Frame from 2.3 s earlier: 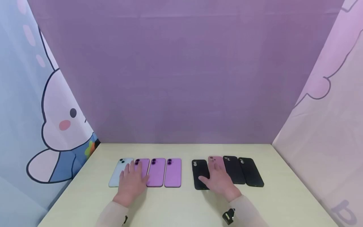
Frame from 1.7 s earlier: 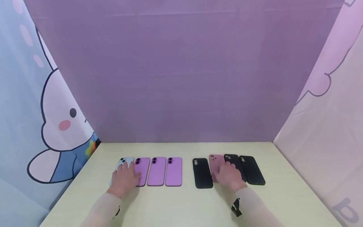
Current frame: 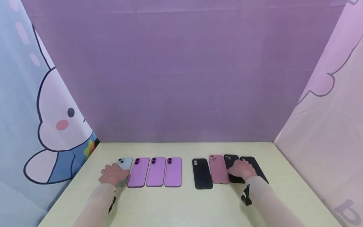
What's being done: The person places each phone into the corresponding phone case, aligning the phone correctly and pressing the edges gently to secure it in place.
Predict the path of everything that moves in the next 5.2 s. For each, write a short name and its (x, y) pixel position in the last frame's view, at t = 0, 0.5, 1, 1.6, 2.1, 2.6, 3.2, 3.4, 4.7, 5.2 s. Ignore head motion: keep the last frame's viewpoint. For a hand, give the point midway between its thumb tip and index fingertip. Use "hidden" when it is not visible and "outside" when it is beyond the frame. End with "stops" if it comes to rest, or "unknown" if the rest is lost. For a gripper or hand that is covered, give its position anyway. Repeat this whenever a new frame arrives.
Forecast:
light blue phone: (122, 170) (122, 170) (122, 170) (122, 170) (121, 172) (120, 172) (121, 172) (123, 171) (142, 170) (149, 170)
black phone case: (234, 168) (234, 168) (234, 168) (234, 168) (234, 168) (234, 170) (233, 170) (233, 169) (225, 168) (220, 166)
left hand: (120, 171) (121, 171) (120, 172) (117, 172) (111, 172) (108, 171) (110, 171) (112, 169) (133, 168) (141, 169)
right hand: (232, 169) (234, 170) (231, 172) (232, 172) (232, 172) (232, 172) (232, 171) (231, 171) (224, 169) (218, 169)

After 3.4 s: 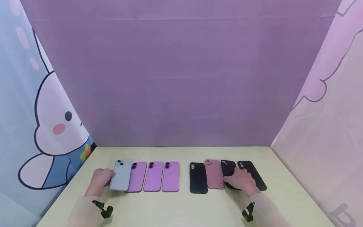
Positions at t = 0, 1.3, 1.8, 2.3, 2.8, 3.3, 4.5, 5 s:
light blue phone: (121, 175) (140, 174) (147, 174) (156, 171) (161, 169) (166, 167) (178, 165) (180, 164)
black phone case: (231, 173) (223, 171) (217, 170) (213, 168) (210, 167) (207, 165) (199, 161) (196, 162)
left hand: (109, 173) (130, 173) (138, 173) (147, 170) (152, 168) (157, 166) (169, 164) (170, 163)
right hand: (229, 175) (222, 173) (216, 172) (212, 170) (210, 167) (206, 166) (198, 163) (194, 164)

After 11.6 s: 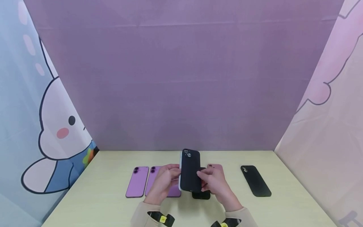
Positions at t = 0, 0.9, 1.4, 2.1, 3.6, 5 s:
black phone case: (191, 170) (191, 171) (190, 173) (187, 170) (181, 179) (184, 177)
left hand: (180, 169) (180, 167) (183, 167) (179, 166) (168, 162) (171, 166)
right hand: (196, 175) (196, 175) (195, 177) (190, 181) (194, 185) (200, 174)

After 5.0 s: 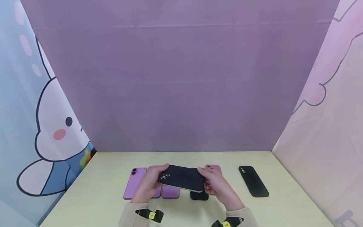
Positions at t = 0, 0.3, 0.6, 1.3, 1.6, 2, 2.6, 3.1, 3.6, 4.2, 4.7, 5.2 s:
black phone case: (182, 178) (180, 175) (179, 172) (179, 170) (179, 171) (179, 171) (181, 172) (183, 177) (184, 175) (188, 169) (185, 170) (185, 170)
right hand: (199, 174) (199, 176) (197, 180) (197, 180) (196, 180) (196, 180) (199, 171) (200, 171) (201, 170) (206, 167) (202, 171) (201, 171)

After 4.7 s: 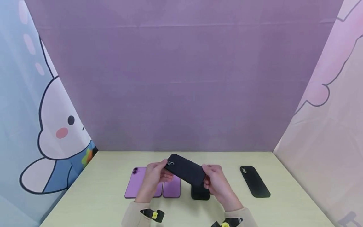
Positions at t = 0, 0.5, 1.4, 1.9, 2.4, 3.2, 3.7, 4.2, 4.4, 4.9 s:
black phone case: (186, 170) (186, 170) (184, 175) (188, 180) (189, 180) (186, 180) (183, 185) (174, 190) (166, 189) (144, 185)
left hand: (168, 164) (168, 164) (165, 164) (171, 166) (172, 165) (181, 176) (187, 187) (175, 190) (167, 190) (144, 188)
right hand: (203, 171) (202, 171) (196, 176) (191, 175) (193, 175) (190, 179) (188, 188) (192, 187) (200, 187) (221, 185)

